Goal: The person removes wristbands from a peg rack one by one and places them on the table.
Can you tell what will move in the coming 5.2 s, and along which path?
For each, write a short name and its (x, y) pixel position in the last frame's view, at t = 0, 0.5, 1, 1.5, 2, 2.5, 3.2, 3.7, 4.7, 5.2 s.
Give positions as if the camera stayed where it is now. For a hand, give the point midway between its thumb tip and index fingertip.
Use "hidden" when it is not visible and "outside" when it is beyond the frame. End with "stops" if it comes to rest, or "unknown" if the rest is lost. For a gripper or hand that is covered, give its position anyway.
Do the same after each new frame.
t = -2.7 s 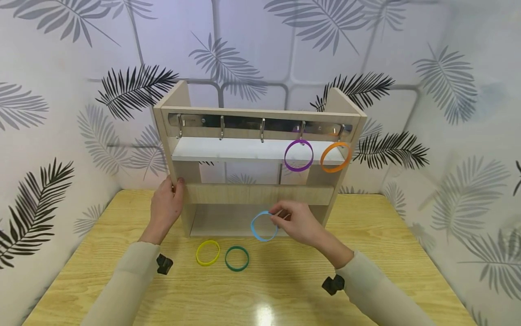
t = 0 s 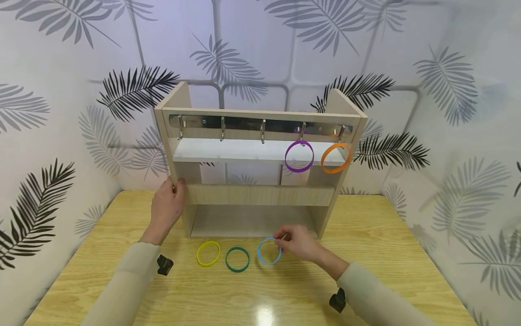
right hand: (275, 235) (275, 237) (275, 238) (274, 238) (276, 238) (278, 233) (283, 220) (292, 200) (312, 159) (312, 150)

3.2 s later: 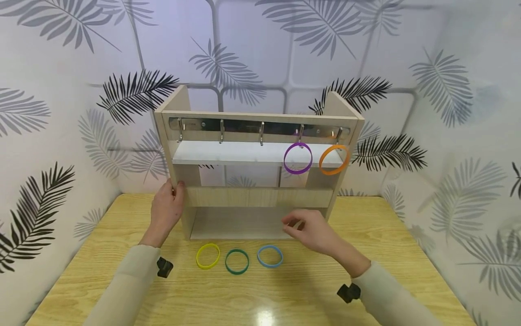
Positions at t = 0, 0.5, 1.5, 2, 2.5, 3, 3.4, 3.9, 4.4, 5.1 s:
right hand: (282, 222) (291, 201) (310, 161) (310, 152) (307, 151) stops

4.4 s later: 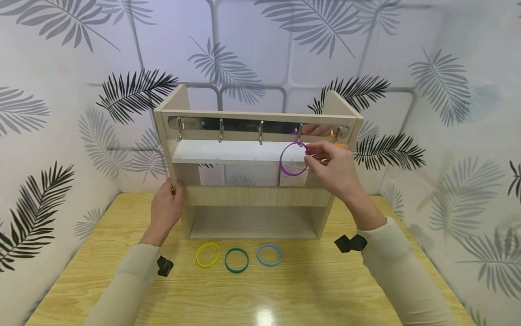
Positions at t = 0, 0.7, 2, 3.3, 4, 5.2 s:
purple wristband: (294, 158) (293, 158) (292, 179) (292, 213) (294, 230) (300, 253)
right hand: (304, 154) (303, 152) (300, 171) (299, 202) (299, 218) (303, 237)

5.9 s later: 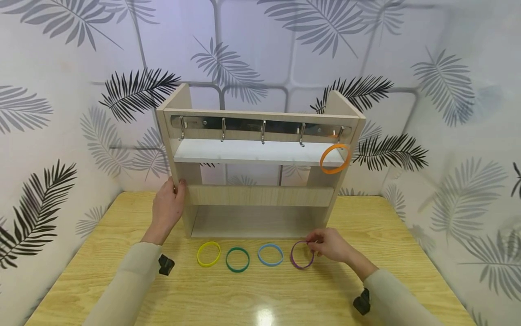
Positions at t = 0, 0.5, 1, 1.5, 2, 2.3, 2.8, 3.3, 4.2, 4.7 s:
right hand: (305, 237) (303, 235) (302, 235) (302, 235) (303, 233) (306, 231) (309, 222) (313, 214) (333, 183) (346, 162)

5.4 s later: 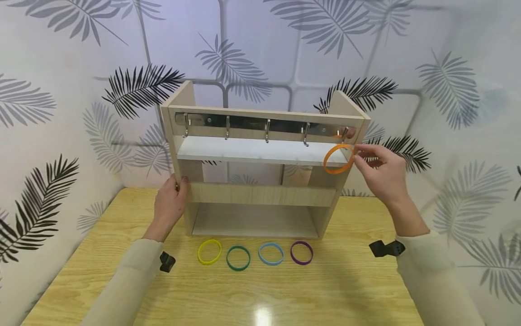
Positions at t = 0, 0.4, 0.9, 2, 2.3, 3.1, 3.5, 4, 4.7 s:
orange wristband: (339, 159) (339, 159) (337, 160) (338, 162) (339, 164) (335, 176) (331, 187) (328, 205) (330, 231)
right hand: (349, 153) (347, 153) (344, 152) (345, 153) (344, 154) (341, 168) (335, 177) (331, 194) (329, 217)

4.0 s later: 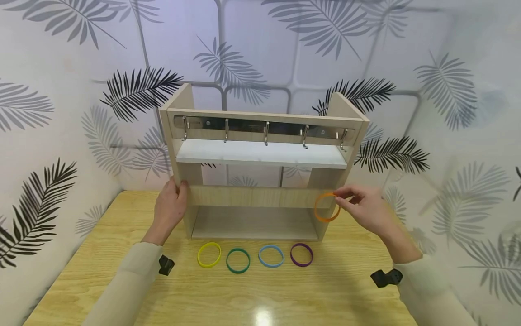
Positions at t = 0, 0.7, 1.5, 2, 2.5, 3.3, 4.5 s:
orange wristband: (327, 206) (330, 233) (333, 250) (334, 253) stops
right hand: (331, 195) (329, 218) (332, 234) (333, 234) (332, 235) (327, 234) (332, 233)

